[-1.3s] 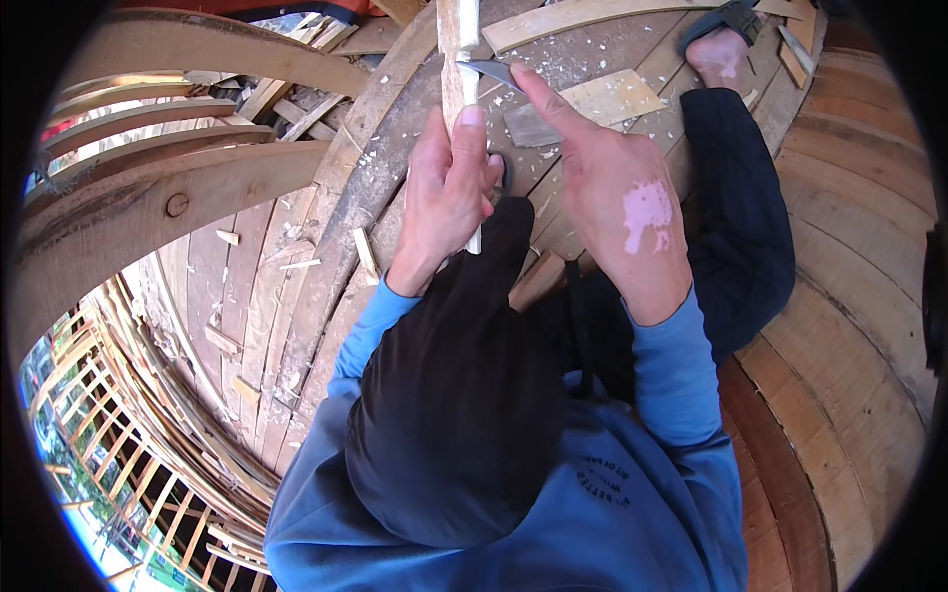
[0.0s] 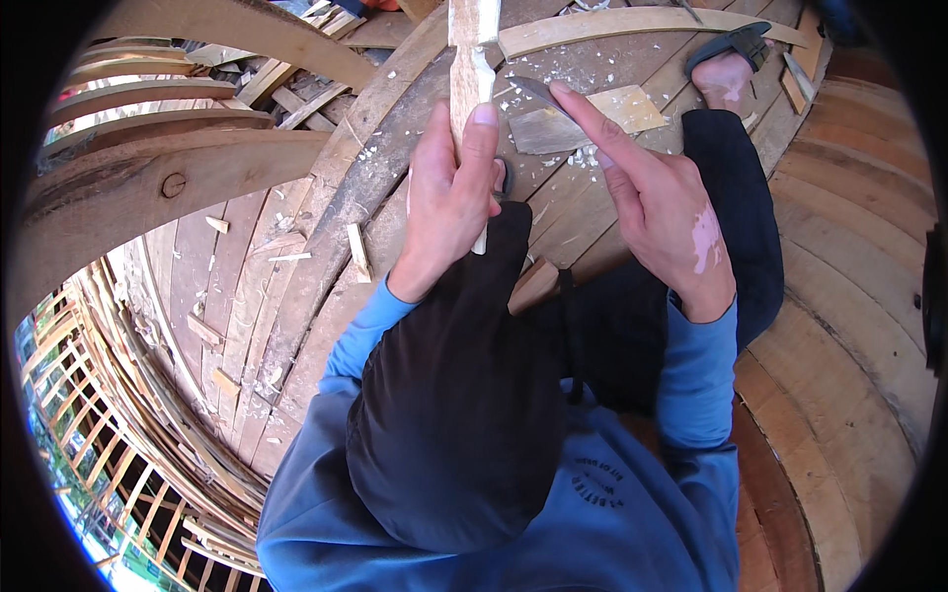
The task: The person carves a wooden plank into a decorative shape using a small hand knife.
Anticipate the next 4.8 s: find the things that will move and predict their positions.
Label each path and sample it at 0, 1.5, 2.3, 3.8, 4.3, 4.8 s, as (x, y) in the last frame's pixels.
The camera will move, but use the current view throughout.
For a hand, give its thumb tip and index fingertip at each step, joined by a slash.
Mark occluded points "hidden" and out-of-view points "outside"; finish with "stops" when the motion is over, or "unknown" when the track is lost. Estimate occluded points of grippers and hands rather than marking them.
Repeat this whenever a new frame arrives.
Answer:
carved wooden plank: (474, 44) (566, 79) (571, 105) (554, 98) (558, 100) (545, 100)
curved hand knife: (557, 107) (636, 135) (633, 159) (618, 171) (613, 160) (635, 159)
left hand: (484, 102)/(492, 130) (557, 146)/(513, 167) (527, 213)/(509, 157) (520, 192)/(489, 164) (528, 192)/(497, 164) (531, 191)/(513, 170)
right hand: (609, 165)/(566, 86) (671, 164)/(680, 167) (649, 183)/(668, 185) (631, 192)/(645, 188) (641, 190)/(643, 176) (645, 183)/(650, 167)

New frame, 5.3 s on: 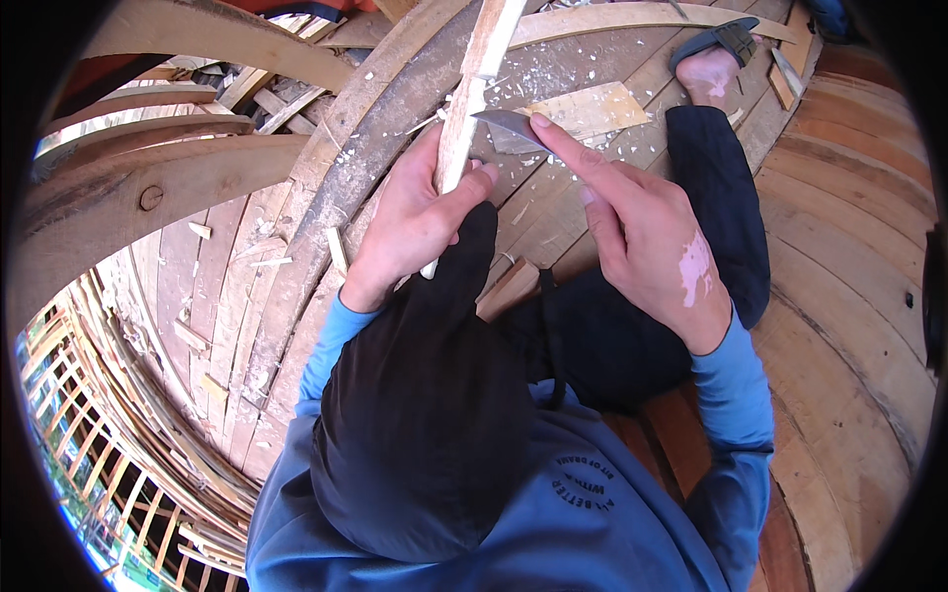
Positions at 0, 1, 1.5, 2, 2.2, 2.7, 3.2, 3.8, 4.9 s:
carved wooden plank: (478, 68) (444, 45) (434, 50) (437, 46) (428, 36) (440, 49) (513, 62) (533, 77) (535, 79)
curved hand knife: (536, 133) (546, 109) (517, 104) (531, 97) (516, 88) (580, 132) (573, 101) (600, 110) (582, 122)
left hand: (495, 172)/(484, 149) (489, 159)/(462, 150) (485, 150)/(456, 142) (487, 137)/(454, 152) (458, 109)/(457, 146) (492, 142)/(467, 113) (518, 161)/(492, 121) (530, 167)/(509, 117) (499, 154)/(489, 123)
right hand: (599, 200)/(546, 123) (566, 175)/(517, 77) (553, 179)/(512, 88) (545, 165)/(515, 71) (533, 148)/(501, 66) (564, 114)/(534, 101) (525, 77)/(512, 85) (543, 104)/(544, 108) (552, 90)/(543, 95)

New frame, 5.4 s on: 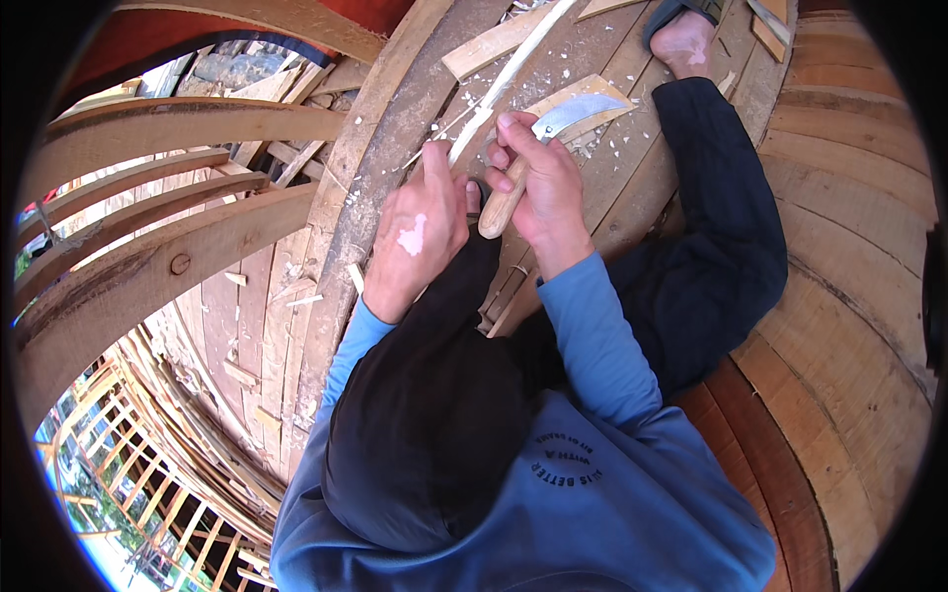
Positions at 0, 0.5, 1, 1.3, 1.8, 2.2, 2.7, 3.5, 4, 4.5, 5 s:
carved wooden plank: (487, 104) (455, 88) (466, 96) (480, 107) (472, 98) (491, 107) (428, 84) (361, 106) (404, 57) outside hidden
curved hand knife: (542, 132) (589, 131) (528, 118) (545, 122) (558, 125) (541, 122) (535, 134) (554, 158) (591, 152) (617, 155) (603, 151)
left hand: (458, 180)/(445, 149) (465, 179)/(461, 154) (465, 184)/(473, 140) (463, 192)/(488, 154) (468, 189)/(473, 141) (482, 199)/(478, 147) (450, 167)/(448, 138) (430, 196)/(408, 189) (387, 159)/(416, 153) (297, 75)/(317, 47) unknown
right hand: (509, 116)/(510, 118) (555, 121)/(550, 104) (470, 120)/(468, 125) (485, 130)/(487, 136) (516, 110)/(500, 106) (487, 133)/(485, 131) (506, 127)/(495, 135) (551, 163)/(549, 113) (587, 160)/(596, 120) (616, 161)/(622, 125) (602, 159)/(610, 130)

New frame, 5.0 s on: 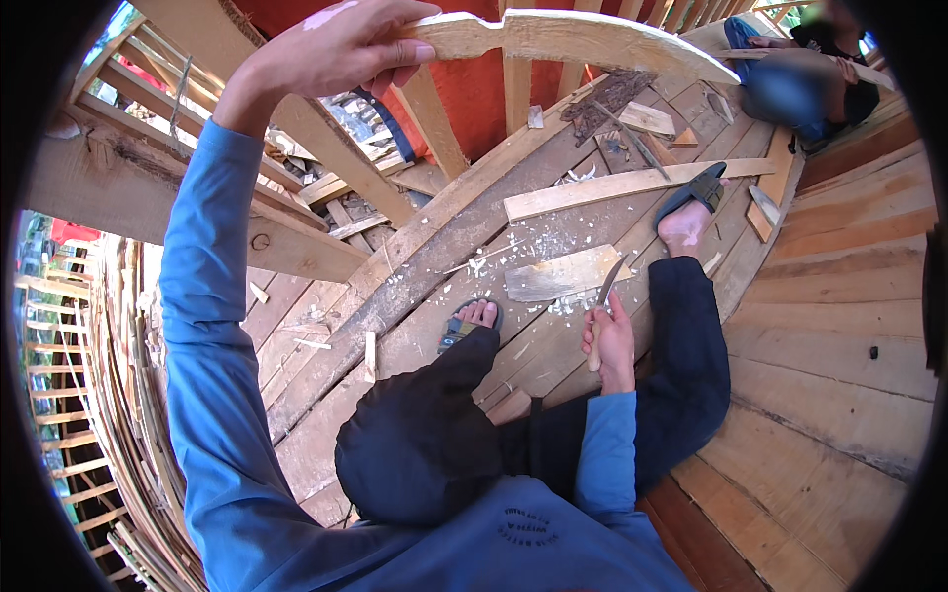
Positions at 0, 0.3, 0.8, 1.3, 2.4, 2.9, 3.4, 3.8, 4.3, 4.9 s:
carved wooden plank: (560, 36) outside outside outside (630, 46) (550, 150) (534, 269) (536, 291) (529, 278) (527, 277)
curved hand knife: (600, 305) (596, 301) (596, 298) (593, 298) (614, 236) (563, 233) (535, 313) (534, 335) (523, 325) (522, 320)
left hand: (437, 51)/(448, 20) outside outside outside (527, 119)/(530, 103) (519, 233)/(515, 236) (517, 318)/(506, 316) (517, 336)/(506, 344) (505, 327)/(498, 324) (501, 327)/(489, 308)
right hand: (597, 310)/(610, 290) (589, 307)/(603, 287) (588, 303)/(597, 281) (585, 303)/(596, 282) (608, 266)/(621, 204) (582, 289)/(571, 224) (552, 347)/(539, 307) (549, 363)/(536, 325) (538, 359)/(530, 323) (537, 357)/(530, 324)

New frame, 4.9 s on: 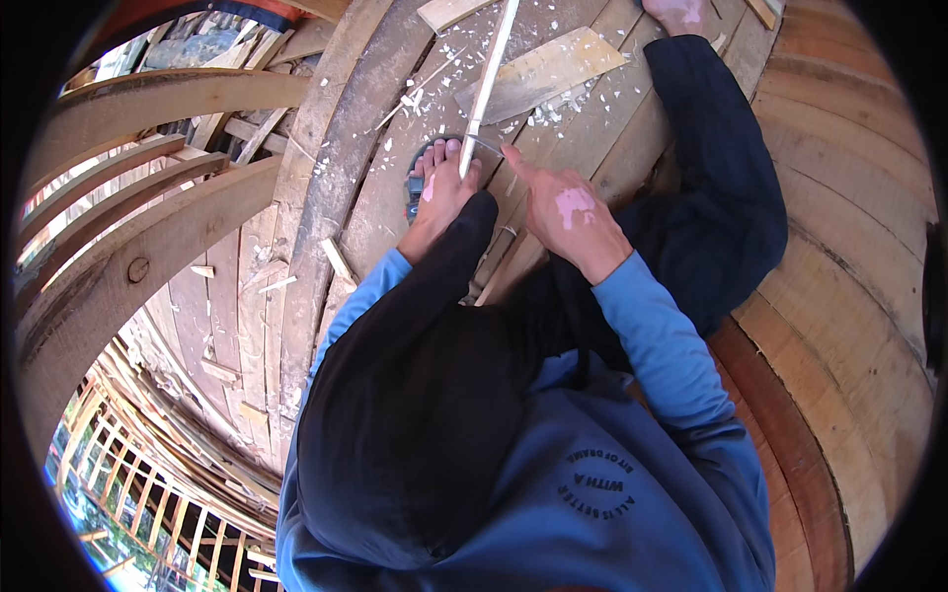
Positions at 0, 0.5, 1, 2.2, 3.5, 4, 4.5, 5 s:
carved wooden plank: (484, 92) (479, 89) (481, 99) (472, 94) (461, 92) (458, 90) (457, 98) (457, 99)
curved hand knife: (501, 152) (496, 147) (497, 152) (494, 147) (486, 143) (485, 161) (490, 160) (482, 158)
right hand: (537, 196)/(512, 154) (531, 187)/(502, 141) (541, 197)/(509, 148) (531, 178)/(502, 143) (524, 191)/(494, 141) (526, 191)/(490, 152) (536, 201)/(503, 156) (523, 202)/(494, 159)

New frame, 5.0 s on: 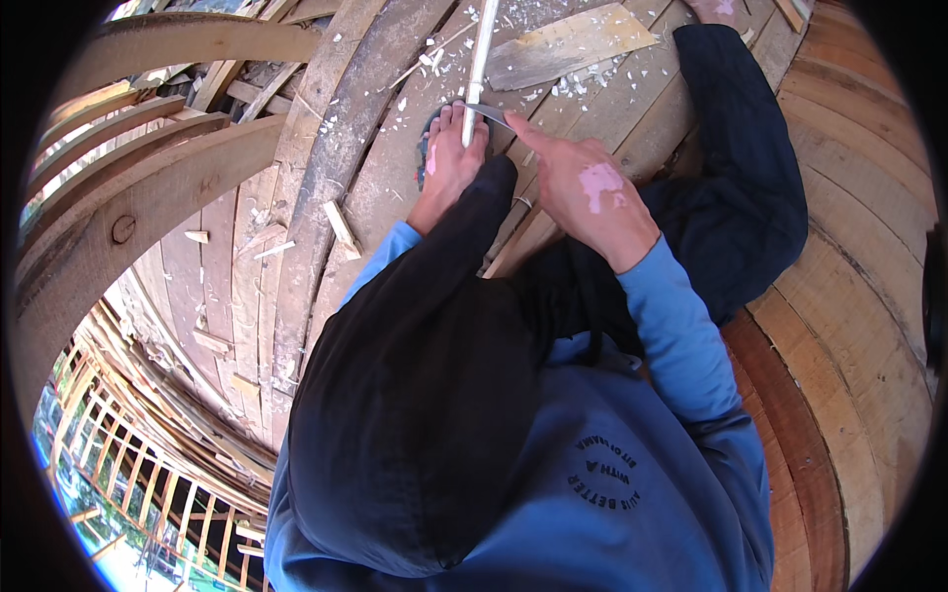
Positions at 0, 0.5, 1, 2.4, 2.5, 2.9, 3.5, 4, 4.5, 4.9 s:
carved wooden plank: (478, 62) (482, 65) (485, 55) (467, 55) (468, 55) (463, 52) (473, 51) outside outside outside
curved hand knife: (507, 120) (507, 117) (508, 105) (500, 98) (500, 96) (505, 91) (567, 111) (589, 116) (582, 112) (584, 110)
left hand: (482, 129)/(477, 113) (483, 131)/(475, 113) (483, 126)/(472, 110) (479, 107)/(472, 124) (477, 106)/(471, 123) (475, 106)/(469, 124) (480, 101)/(485, 114) (473, 10)/(495, 26) outside outside
right hand: (548, 169)/(519, 122) (551, 160)/(524, 118) (535, 126)/(526, 111) (534, 138)/(504, 90) (539, 130)/(507, 86) (524, 135)/(502, 84) (575, 101)/(543, 85) (584, 115)/(571, 120) (576, 111)/(566, 110) (580, 115)/(584, 89)

